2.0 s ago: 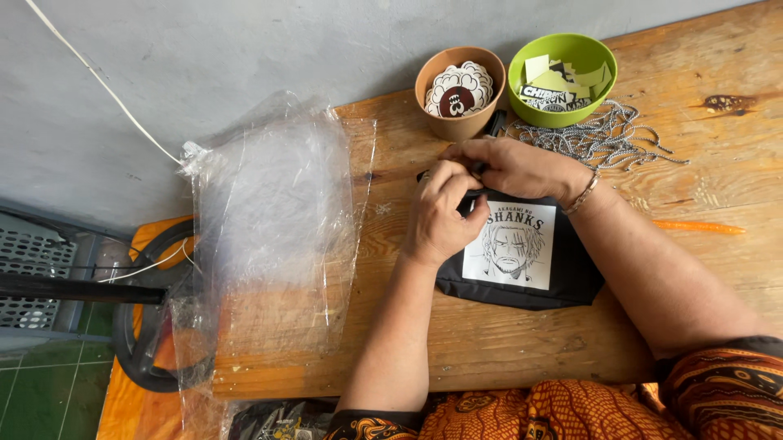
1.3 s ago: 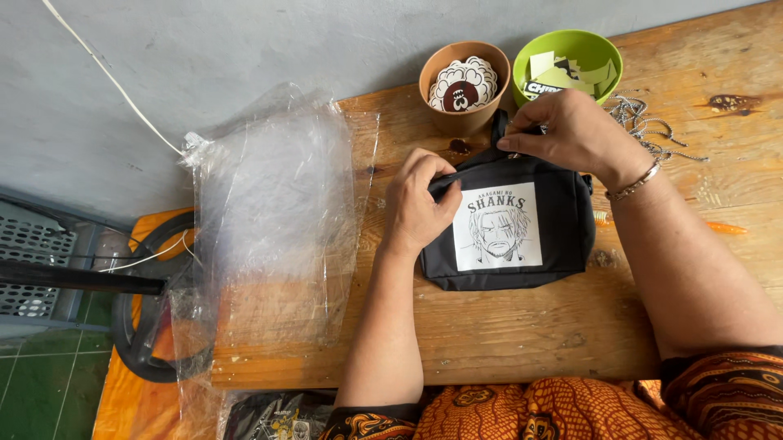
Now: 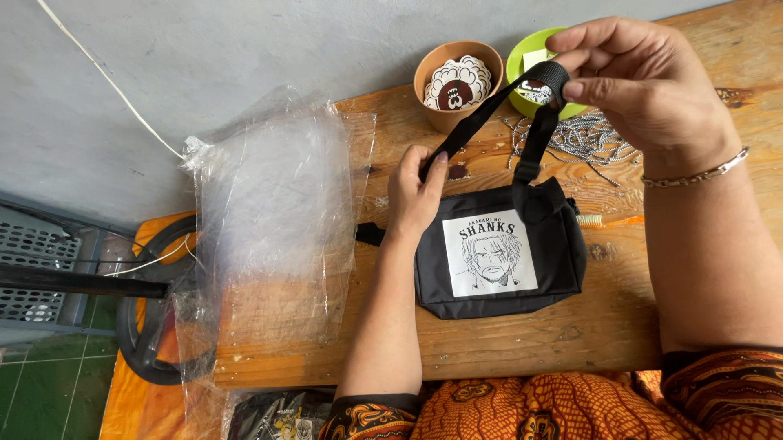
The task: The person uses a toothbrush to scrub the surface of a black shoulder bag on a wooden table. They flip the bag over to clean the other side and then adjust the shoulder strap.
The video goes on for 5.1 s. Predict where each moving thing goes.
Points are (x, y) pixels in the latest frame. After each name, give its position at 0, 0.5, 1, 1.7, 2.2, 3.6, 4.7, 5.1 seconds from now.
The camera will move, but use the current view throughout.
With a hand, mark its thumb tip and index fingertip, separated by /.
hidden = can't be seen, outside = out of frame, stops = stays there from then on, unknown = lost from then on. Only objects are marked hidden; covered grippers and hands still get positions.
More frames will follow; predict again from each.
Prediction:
black shoulder bag with white Shanks print: (495, 251) (497, 255) (499, 257) (491, 263) (494, 263) (503, 265) stops
left hand: (444, 157)/(438, 168) (462, 170)/(455, 171) (461, 179)/(455, 184) (460, 181)/(444, 200) (467, 179)/(440, 201) (473, 187)/(445, 206) (470, 169)/(471, 190) (469, 181)/(472, 181)
right hand: (571, 93)/(555, 45) (552, 68)/(545, 47) (586, 161)/(596, 160) (669, 55)/(664, 76) (704, 73)/(685, 65) (587, 106)/(572, 98) (462, 221)/(460, 221) (457, 228)/(449, 222)

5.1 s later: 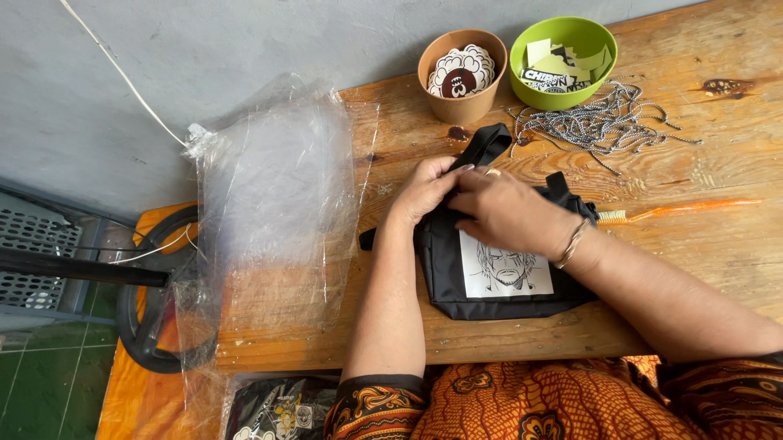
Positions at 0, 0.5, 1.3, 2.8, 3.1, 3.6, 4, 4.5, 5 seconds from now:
black shoulder bag with white Shanks print: (508, 253) (514, 254) (519, 260) (520, 265) stops
left hand: (472, 168)/(474, 169) (484, 190)/(484, 171) (484, 189)/(477, 158) (477, 165)/(477, 149) (477, 167)/(476, 152) (486, 171)/(486, 157) (480, 161)/(496, 151) (490, 165)/(488, 185) (481, 184)/(478, 157)
right hand: (459, 214)/(452, 208) (538, 137)/(531, 125) (541, 167)/(539, 158) (444, 219)/(481, 231) (467, 231)/(482, 228) (500, 225)/(488, 233) (492, 210)/(482, 216) (479, 207)/(478, 196) (515, 175)/(507, 160)

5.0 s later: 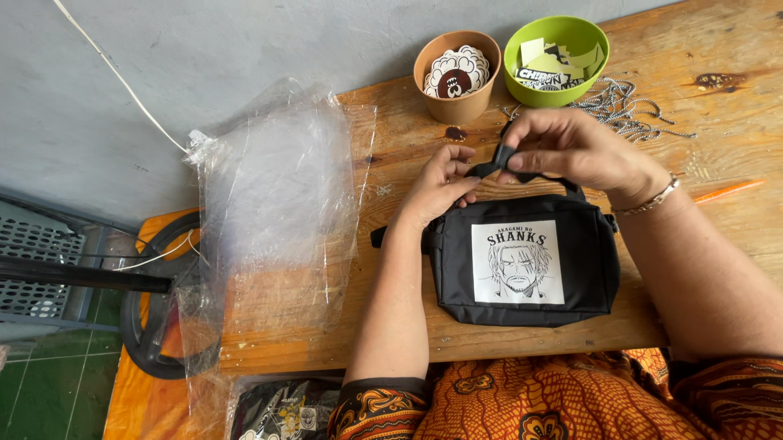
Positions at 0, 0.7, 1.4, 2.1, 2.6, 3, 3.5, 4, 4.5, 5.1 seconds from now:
black shoulder bag with white Shanks print: (521, 259) (522, 260) (523, 258) (524, 246) (495, 247) (502, 248) stops
left hand: (477, 181)/(473, 154) (465, 173)/(475, 168) (476, 197)/(492, 160) (467, 189)/(480, 165) (459, 196)/(466, 168) (489, 194)/(467, 187) (543, 189)/(495, 152) (506, 182)/(501, 179) (508, 193)/(507, 185) (505, 194)/(498, 185)
right hand: (509, 170)/(501, 155) (478, 195)/(478, 183) (488, 209)/(479, 142) (556, 168)/(543, 153) (519, 174)/(507, 158) (539, 173)/(522, 161) (532, 170)/(517, 163) (543, 166)/(549, 136) (555, 152)/(549, 150) (549, 162)/(548, 156)

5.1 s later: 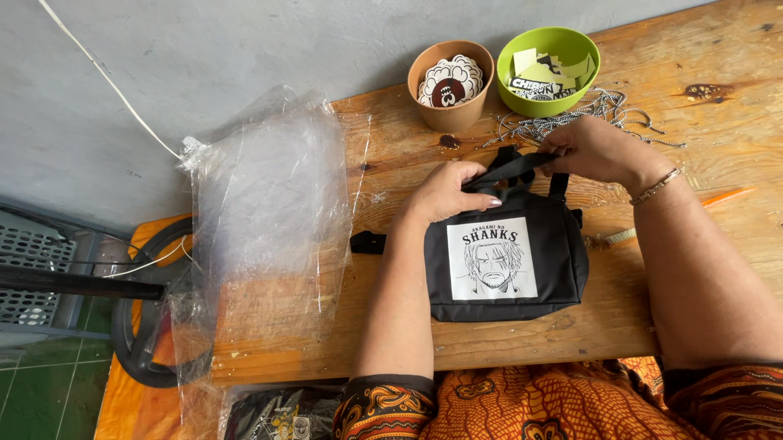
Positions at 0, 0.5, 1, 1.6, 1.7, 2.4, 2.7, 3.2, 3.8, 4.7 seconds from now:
left hand: (498, 204)/(492, 194) (497, 190)/(502, 185) (486, 184)/(490, 171) (466, 193)/(467, 169) (464, 190)/(464, 167) (490, 197)/(470, 161) (495, 194)/(490, 165) (506, 183)/(489, 181) (491, 179)/(490, 176) (481, 187)/(491, 177)
right hand: (542, 172)/(541, 166) (505, 204)/(490, 135) (517, 192)/(517, 175) (525, 170)/(519, 161) (524, 175)/(518, 166) (518, 191)/(508, 177) (518, 189)/(508, 174) (532, 186)/(520, 174) (501, 190)/(500, 171) (491, 195)/(503, 182)

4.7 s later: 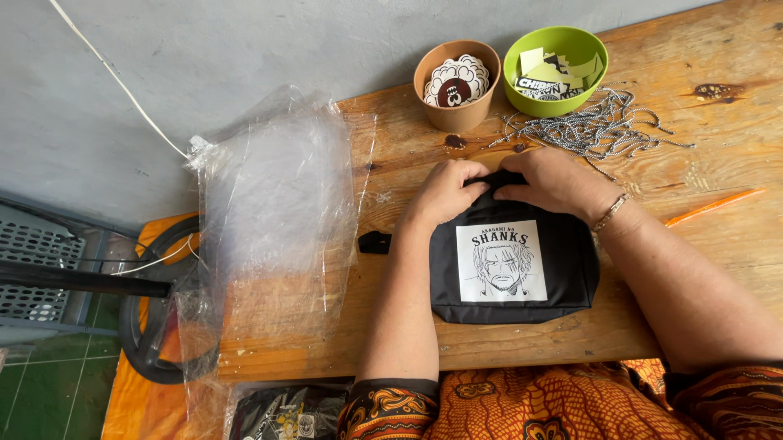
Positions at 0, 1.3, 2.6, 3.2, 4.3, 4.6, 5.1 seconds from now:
black shoulder bag with white Shanks print: (508, 258) (510, 264) (521, 273) (518, 274) (526, 250) (523, 251) (530, 255)
left hand: (488, 187)/(497, 177) (507, 218)/(490, 219) (532, 222)/(513, 215) (521, 216)/(500, 207) (460, 181)/(464, 190) (483, 200)/(476, 186) (493, 211)/(471, 212)
right hand: (498, 195)/(510, 182) (502, 181)/(511, 177) (515, 226)/(511, 225) (517, 248)/(513, 229) (522, 223)/(519, 204) (515, 225)/(520, 209) (516, 227)/(516, 211)

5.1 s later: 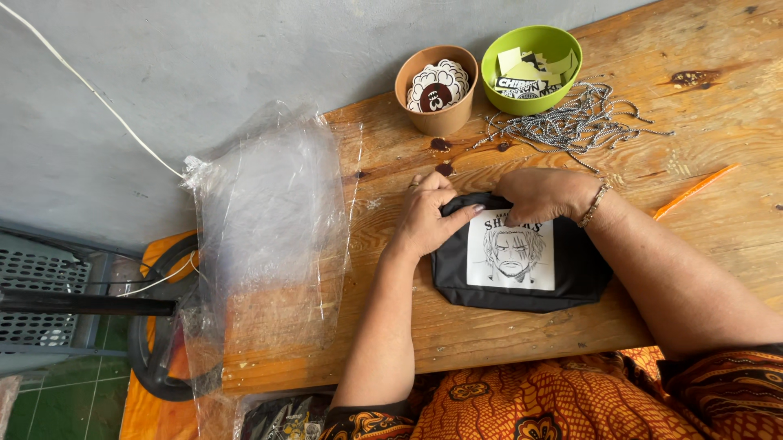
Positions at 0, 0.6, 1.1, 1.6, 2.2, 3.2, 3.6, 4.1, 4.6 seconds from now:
black shoulder bag with white Shanks print: (517, 251) (504, 246) (490, 254) (492, 258) (498, 260) (497, 266) (502, 275) (502, 280) (503, 271)
left hand: (478, 210)/(457, 212) (462, 191)/(441, 214) (486, 228)/(475, 162) (485, 220)/(471, 204) (482, 222)/(477, 214) (485, 227)/(477, 215) (491, 234)/(485, 220) (495, 236)/(492, 223) (493, 231)/(488, 228)
right hand: (502, 223)/(502, 208) (490, 216)/(487, 199) (475, 232)/(466, 207) (541, 184)/(518, 173) (495, 194)/(480, 196) (496, 199)/(491, 193) (503, 207)/(503, 207) (495, 211)/(497, 220) (491, 210)/(494, 217)

